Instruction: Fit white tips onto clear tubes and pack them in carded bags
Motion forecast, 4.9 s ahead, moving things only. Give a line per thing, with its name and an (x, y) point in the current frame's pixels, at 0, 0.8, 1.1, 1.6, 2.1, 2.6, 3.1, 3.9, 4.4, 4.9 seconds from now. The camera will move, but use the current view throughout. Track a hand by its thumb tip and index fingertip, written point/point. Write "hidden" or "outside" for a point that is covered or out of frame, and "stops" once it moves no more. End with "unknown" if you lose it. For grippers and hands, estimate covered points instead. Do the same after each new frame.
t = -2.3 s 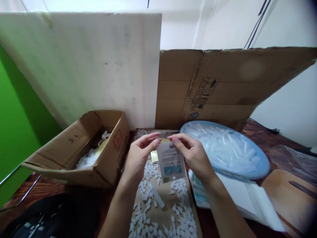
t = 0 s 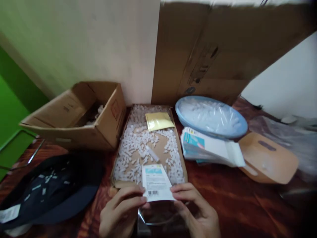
carded clear bag, white and teal: (157, 184) (159, 193) (160, 192) (159, 189) (159, 188) (158, 188) (159, 190) (159, 194) (160, 198) (167, 193)
left hand: (144, 202)/(146, 199) (145, 221)/(148, 224) (143, 214)/(145, 220) (148, 210)/(147, 218) (146, 209)/(145, 219) (145, 203)/(144, 215) (145, 203)/(146, 219) (144, 202)/(143, 228) (141, 203)/(139, 230) (144, 205)/(145, 199)
right hand: (177, 199)/(175, 200) (175, 210)/(173, 209) (174, 210)/(173, 210) (175, 223)/(174, 212) (174, 211)/(175, 219) (171, 211)/(171, 222) (173, 209)/(172, 224) (172, 200)/(174, 228) (182, 197)/(179, 217) (166, 206)/(167, 195)

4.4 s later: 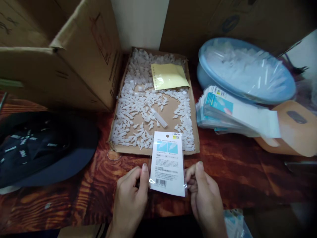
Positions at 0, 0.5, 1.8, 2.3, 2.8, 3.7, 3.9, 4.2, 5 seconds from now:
carded clear bag, white and teal: (167, 163) (176, 160) hidden hidden hidden hidden hidden hidden hidden
carded clear bag, white and teal: (234, 110) (234, 110) (234, 110) (239, 110) (258, 115) (153, 54) (164, 67) (173, 82) (178, 88)
clear tube with white tip: (158, 118) (158, 118) (158, 118) (158, 118) (158, 118) (159, 116) (224, 47) (240, 27) (238, 43)
white adhesive liner strip: hidden hidden hidden hidden hidden outside outside outside (228, 18)
left hand: (146, 168)/(144, 189) (150, 172)/(150, 163) (163, 187)/(168, 193) (128, 135)/(143, 137) unknown
right hand: (194, 164)/(186, 180) (175, 172)/(174, 160) unknown

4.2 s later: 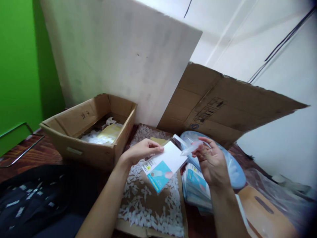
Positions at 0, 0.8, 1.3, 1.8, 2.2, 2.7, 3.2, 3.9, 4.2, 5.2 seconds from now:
carded clear bag, white and teal: (164, 166) (168, 166) (167, 163) (168, 161) (165, 155) (165, 151) (172, 153) (179, 163) (178, 163) (173, 176)
clear tube with white tip: (192, 148) (196, 146) (172, 156) (165, 159) (165, 153) hidden hidden hidden hidden hidden
clear tube with white tip: hidden hidden hidden hidden hidden hidden (243, 162) (216, 145) (190, 153) (175, 170)
white adhesive liner strip: (180, 141) (187, 142) (190, 141) (187, 135) (182, 128) (177, 127) (184, 129) (198, 141) (198, 143) (198, 162)
left hand: (166, 152)/(163, 158) (171, 155)/(165, 158) (170, 150)/(167, 155) (170, 148)/(168, 150) (169, 142)/(164, 146) (172, 144)/(165, 146) (179, 155)/(172, 146) (183, 175)/(181, 157) (183, 174)/(180, 159) (176, 191)/(180, 172)
right hand: (198, 143)/(198, 139) (201, 140)/(204, 144) (185, 149)/(180, 150) (184, 156)/(176, 137) (200, 151)/(194, 139) unknown

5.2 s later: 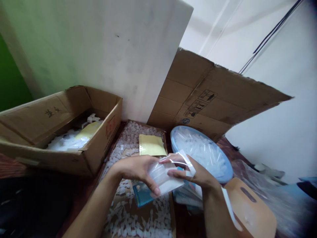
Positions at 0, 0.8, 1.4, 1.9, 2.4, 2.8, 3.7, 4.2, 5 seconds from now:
carded clear bag, white and teal: (158, 181) (159, 178) (151, 160) (155, 140) (159, 140) (163, 144) (154, 146) (162, 149) (157, 144)
clear tube with white tip: (162, 172) (163, 165) (192, 149) (175, 151) (166, 154) (175, 150) (169, 153) (169, 150) (181, 154)
white adhesive liner strip: (187, 162) (189, 158) (168, 134) (160, 121) (167, 125) (174, 123) (163, 121) (177, 128) (168, 115)
left hand: (162, 199)/(168, 173) (163, 193)/(166, 170) (157, 152)/(155, 149) (161, 147)/(161, 145) (161, 147)/(160, 153) (175, 159)/(171, 149) (160, 143)/(162, 146) (172, 155)/(171, 156) (162, 142)/(161, 135)
right hand: (168, 171)/(161, 163) (173, 162)/(171, 161) (200, 146)/(197, 144) (180, 143)/(179, 145) (173, 145)/(171, 147) (186, 143)/(184, 144) (178, 146)/(176, 145) (178, 147)/(174, 148) (193, 147)/(189, 150)

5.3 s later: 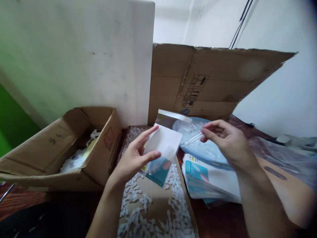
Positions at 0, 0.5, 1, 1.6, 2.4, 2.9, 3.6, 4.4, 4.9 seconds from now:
carded clear bag, white and teal: (161, 155) (165, 166) (163, 168) (155, 130) (172, 193) (181, 188) (178, 187) (181, 179) (177, 182)
clear tube with white tip: (193, 139) (175, 153) (161, 166) hidden hidden hidden hidden hidden hidden
white adhesive liner strip: (175, 115) (190, 132) (192, 139) (163, 113) (160, 148) (156, 147) (159, 149) (135, 136) (57, 144)
left hand: (162, 153)/(157, 126) (161, 148)/(167, 137) (160, 150)/(167, 140) (155, 139)/(154, 122) (158, 149)/(161, 151) (149, 139)/(149, 142) (161, 149)/(165, 148) (129, 129)/(127, 130) (45, 146)/(36, 147)
right hand: (201, 129)/(204, 128) (189, 137)/(188, 139) (186, 150)/(175, 159) (179, 134)/(170, 128) (162, 151)/(163, 160) (165, 147)/(159, 153) (165, 151)/(158, 157) (175, 140)/(167, 140) (169, 144)/(163, 147)

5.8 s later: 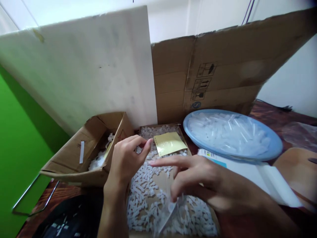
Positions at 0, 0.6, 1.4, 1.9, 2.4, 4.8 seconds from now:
carded clear bag, white and teal: (168, 215) (171, 185) (167, 145) (174, 183) outside outside
left hand: (151, 140)/(146, 149) (158, 142)/(151, 151) (168, 143)/(169, 132) (163, 167)/(165, 164) outside unknown
right hand: (179, 190)/(173, 208) (173, 156)/(169, 164) (190, 125)/(187, 131) (190, 165)/(190, 165) outside outside

